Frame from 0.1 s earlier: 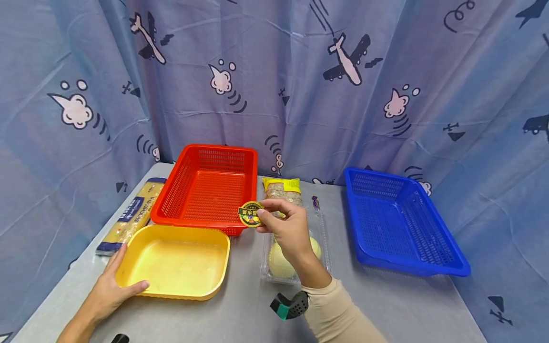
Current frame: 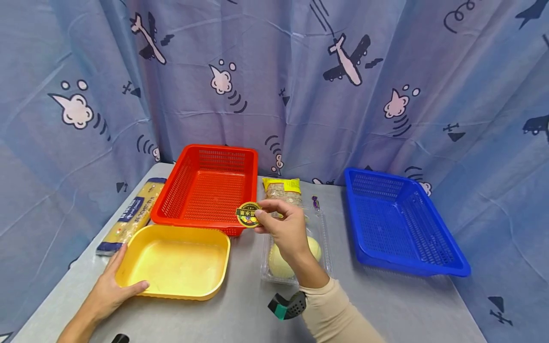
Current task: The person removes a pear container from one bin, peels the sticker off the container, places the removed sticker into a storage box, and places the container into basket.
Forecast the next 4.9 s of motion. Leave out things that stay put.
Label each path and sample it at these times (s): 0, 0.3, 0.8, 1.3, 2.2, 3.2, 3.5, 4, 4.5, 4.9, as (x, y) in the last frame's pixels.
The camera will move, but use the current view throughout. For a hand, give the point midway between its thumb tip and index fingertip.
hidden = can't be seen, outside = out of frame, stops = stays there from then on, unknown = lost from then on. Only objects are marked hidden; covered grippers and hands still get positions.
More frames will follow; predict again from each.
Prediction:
round black and yellow sticker: (249, 214) (238, 218) (220, 229) (208, 239) (192, 248) (179, 256) (180, 259) (181, 263) stops
right hand: (265, 209) (254, 213) (235, 223) (223, 233) (207, 242) (195, 251) (198, 255) (201, 258) (199, 254) (197, 252)

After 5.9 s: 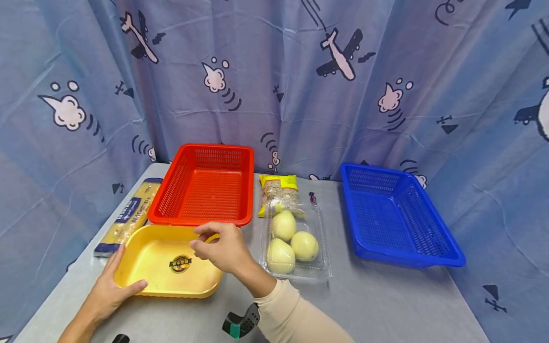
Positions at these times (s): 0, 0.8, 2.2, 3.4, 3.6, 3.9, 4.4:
right hand: (201, 239) (227, 235) (293, 220) (330, 211) (331, 212) (329, 216) (326, 220)

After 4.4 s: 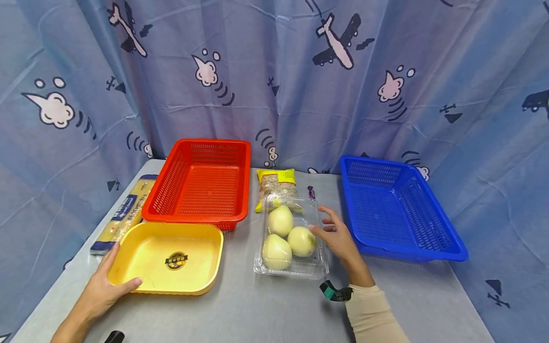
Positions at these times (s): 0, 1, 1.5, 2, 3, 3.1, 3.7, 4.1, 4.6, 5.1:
left hand: (139, 257) (136, 252) (131, 240) (137, 228) (177, 211) (181, 211) (213, 209) (237, 212) (251, 216) (260, 218)

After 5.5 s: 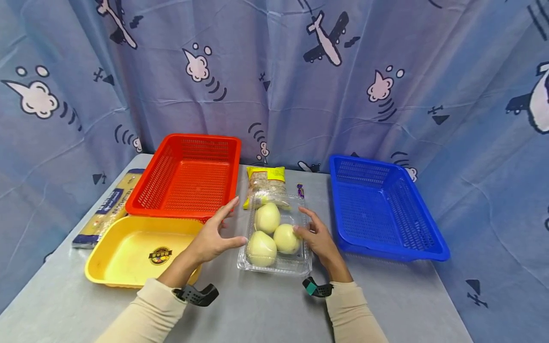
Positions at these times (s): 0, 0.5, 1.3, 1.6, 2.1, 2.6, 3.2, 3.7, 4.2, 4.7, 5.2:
clear plastic container of three pears: (276, 233) (276, 233) (276, 234) (276, 234) (276, 234) (278, 230) (280, 226) (276, 215) (262, 197) (237, 181) (215, 166)
left hand: (253, 218) (262, 218) (267, 216) (271, 216) (274, 219) (276, 217) (277, 212) (272, 200) (258, 185) (234, 167) (211, 153)
right hand: (306, 217) (306, 217) (306, 218) (305, 220) (301, 222) (304, 218) (307, 214) (304, 203) (292, 186) (267, 170) (243, 157)

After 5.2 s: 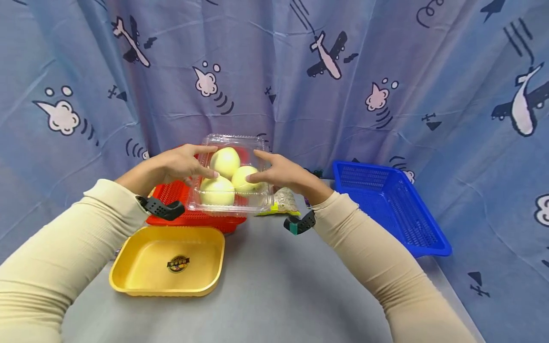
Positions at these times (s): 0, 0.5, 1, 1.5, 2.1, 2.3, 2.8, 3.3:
clear plastic container of three pears: (232, 174) (214, 172) (205, 177) (205, 184) (206, 189) stops
left hand: (229, 162) (209, 162) (200, 168) (199, 176) (201, 184) (200, 186) (200, 188) (201, 191)
right hand: (259, 165) (240, 164) (228, 171) (226, 178) (226, 186) (226, 187) stops

